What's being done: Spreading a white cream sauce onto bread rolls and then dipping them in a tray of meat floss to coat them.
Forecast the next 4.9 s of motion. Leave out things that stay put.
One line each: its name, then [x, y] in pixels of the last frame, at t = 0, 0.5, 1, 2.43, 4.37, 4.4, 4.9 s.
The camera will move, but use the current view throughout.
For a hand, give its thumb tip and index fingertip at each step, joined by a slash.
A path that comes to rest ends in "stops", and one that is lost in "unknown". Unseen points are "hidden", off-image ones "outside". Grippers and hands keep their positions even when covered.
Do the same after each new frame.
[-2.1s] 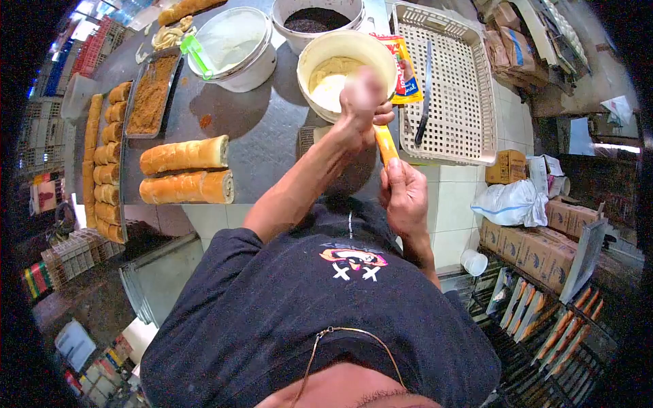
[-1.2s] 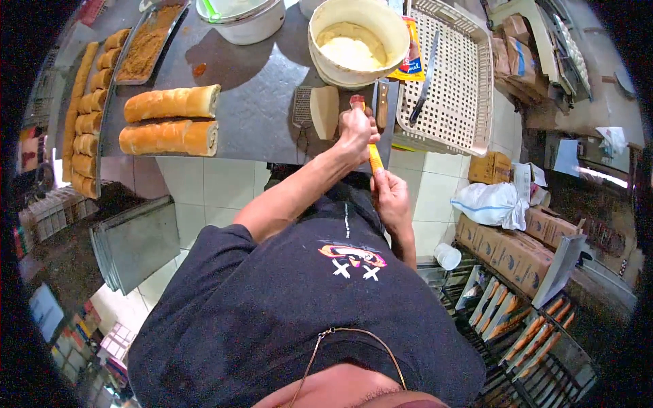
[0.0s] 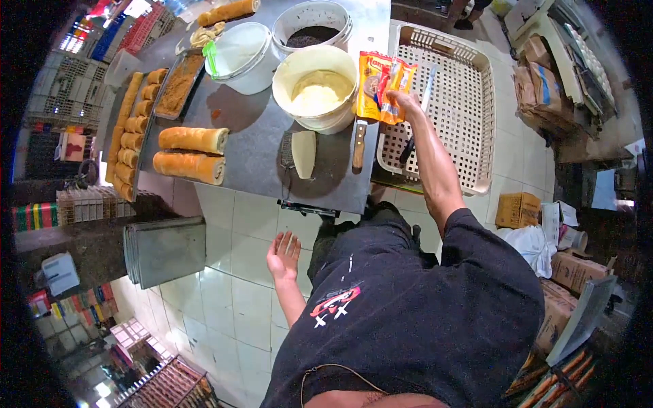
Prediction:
folded orange wrapper: [400, 84] [470, 143] [448, 157] hidden hidden hidden hidden
yellow and red packet: [382, 88] [457, 146] stops
translucent white plastic bag: hidden hidden hidden [239, 105] [247, 84] [248, 85] [255, 104]
left hand: [272, 240]/[281, 233] [271, 233]/[277, 229] [289, 301]/[291, 301] [298, 340]/[304, 340] [226, 243]/[223, 237] stops
right hand: [386, 93]/[388, 98] [462, 148]/[470, 147] [373, 204]/[375, 194] [279, 151]/[275, 142] [230, 93]/[225, 87] [231, 93]/[226, 87] [225, 93]/[221, 87]

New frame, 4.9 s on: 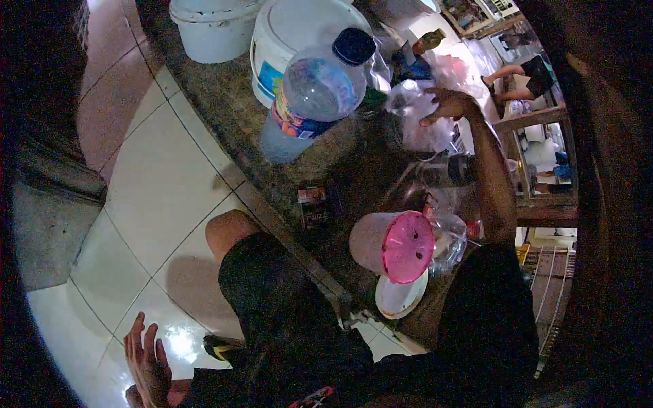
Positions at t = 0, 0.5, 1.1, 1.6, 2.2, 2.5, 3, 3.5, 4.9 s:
translucent white plastic bag: [423, 110] [432, 99] [410, 86] [436, 93] [447, 94] [473, 71] [447, 182] outside hidden
left hand: [154, 349]/[153, 329] [150, 359]/[150, 345] [146, 350]/[145, 337] [151, 340]/[149, 325] [144, 339]/[138, 319] [146, 331]/[145, 320] [165, 329]/[156, 307] [213, 396]/[207, 377] outside
right hand: [436, 47]/[445, 35] [403, 36]/[410, 27] [413, 31]/[419, 26] [449, 95]/[456, 86] [402, 114]/[415, 112] [452, 90]/[460, 91] [446, 214]/[465, 199] unknown

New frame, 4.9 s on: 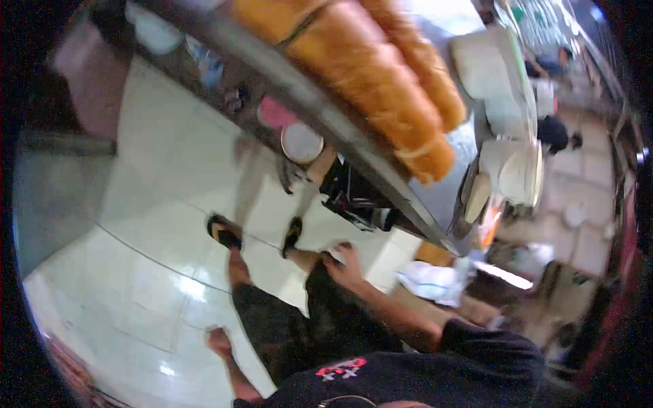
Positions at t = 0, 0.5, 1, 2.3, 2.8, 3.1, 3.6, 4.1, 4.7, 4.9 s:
clear plastic bag with blue print: [311, 39] [311, 39] [323, 32] [405, 284] [524, 250] hidden hidden hidden hidden hidden
round metal bowl: [294, 46] [294, 46] [314, 38] [293, 207] [307, 188] [297, 189] [252, 164] [305, 45] [320, 55] [323, 44]
left hand: [222, 330]/[222, 329] [250, 236]/[247, 234] [236, 233]/[235, 231] [260, 227]/[244, 199] [272, 209]/[256, 184] [260, 219]/[243, 200] [246, 192]/[231, 170] [258, 180]/[260, 179] stops
right hand: [328, 259]/[333, 247] [303, 81]/[307, 77] [324, 55]/[325, 56] [424, 291]/[420, 286] [529, 261]/[527, 260] [484, 263]/[485, 261] [300, 181]/[302, 176] [319, 58]/[316, 58] [328, 81]/[326, 78] [328, 61]/[325, 63]

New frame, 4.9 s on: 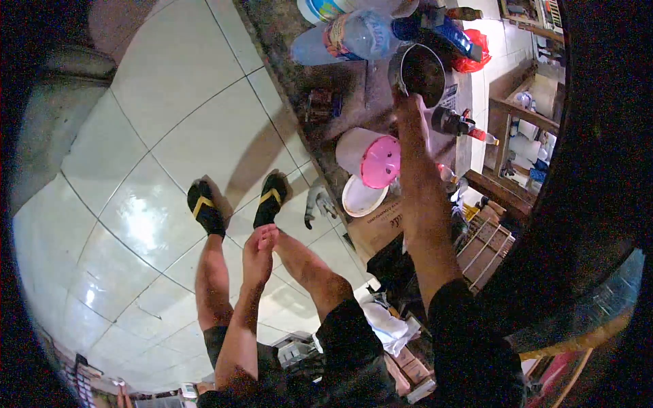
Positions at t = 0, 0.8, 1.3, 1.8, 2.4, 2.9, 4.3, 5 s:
thin clear plastic strip: [368, 82] [335, 216] [297, 360] [469, 386] [492, 326] hidden hidden hidden
tub of cream sauce: [527, 315] [527, 315] [527, 315] [527, 315] [527, 315] [527, 315] [527, 315] [546, 311]
left hand: [270, 233]/[274, 230] [265, 232]/[270, 228] [233, 257]/[234, 249] [158, 304]/[160, 304] [389, 365]/[387, 351] [507, 341]/[497, 349] [495, 379]/[498, 359] [545, 353]/[552, 330]
right hand: [405, 93]/[400, 92] [360, 100]/[359, 103] [287, 343]/[287, 333] [447, 376]/[444, 370] [500, 329]/[498, 319] [504, 361]/[507, 342] [495, 323]/[491, 313] [529, 314]/[525, 301]

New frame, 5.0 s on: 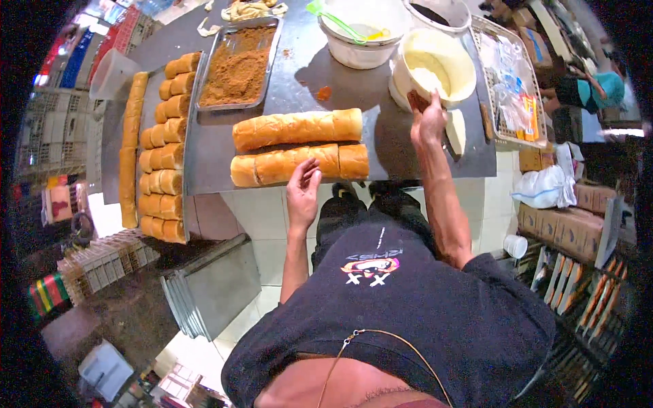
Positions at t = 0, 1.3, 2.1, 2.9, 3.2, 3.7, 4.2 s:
tub of cream sauce: [433, 69] [413, 123] stops
green spatula: [333, 19] [338, 26] [391, 129] [384, 93] [395, 113] [409, 115] [417, 122]
bread roll piece: [347, 124] [347, 124] [350, 126] [343, 90] [333, 89] [303, 111] [329, 100]
left hand: [316, 173]/[312, 160] [244, 95]/[251, 95] [342, 142]/[351, 110] [359, 120]/[340, 60] [352, 117]/[328, 57] [323, 128]/[294, 91] [352, 119]/[329, 86]
right hand: [434, 91]/[430, 88] [346, 31]/[357, 32] [405, 140]/[407, 143] [408, 131]/[406, 109] [426, 147]/[417, 128] [434, 129]/[431, 127] [442, 139]/[437, 138]

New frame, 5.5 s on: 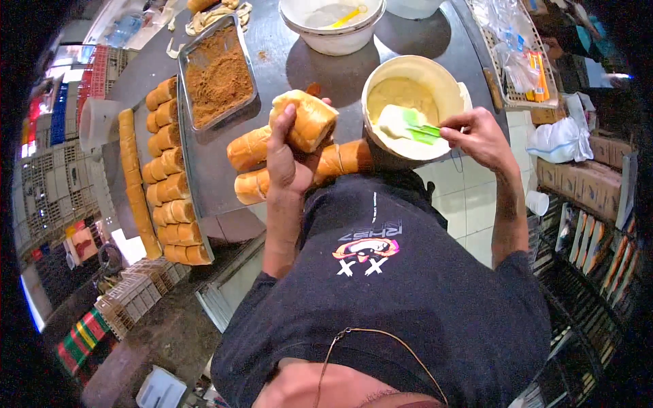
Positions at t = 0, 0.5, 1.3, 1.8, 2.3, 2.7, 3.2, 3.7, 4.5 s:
green spatula: [413, 126] [408, 98] [382, 73] [443, 76] [412, 137] [355, 108] [367, 95] [396, 134] [369, 110]
bread roll piece: [304, 120] [389, 81] [220, 146] [194, 157] stops
bread roll piece: [242, 153] [242, 153] [242, 153] [242, 153] [233, 153] [307, 108] [329, 119] [279, 131] [301, 98]
left hand: [291, 106]/[306, 97] [349, 53]/[402, 59] [218, 133]/[235, 117] [207, 158]/[195, 140] [240, 165]/[231, 143] [337, 135]/[307, 75] [358, 147]/[320, 69] [273, 123]/[290, 111] [286, 83]/[337, 74]
right hand: [443, 132]/[442, 132] [435, 134]/[439, 118] [414, 115]/[410, 91] [468, 104]/[469, 91] [434, 138]/[437, 134] [392, 140]/[387, 120] [410, 138]/[394, 113] [414, 135]/[416, 136] [410, 133]/[402, 122]

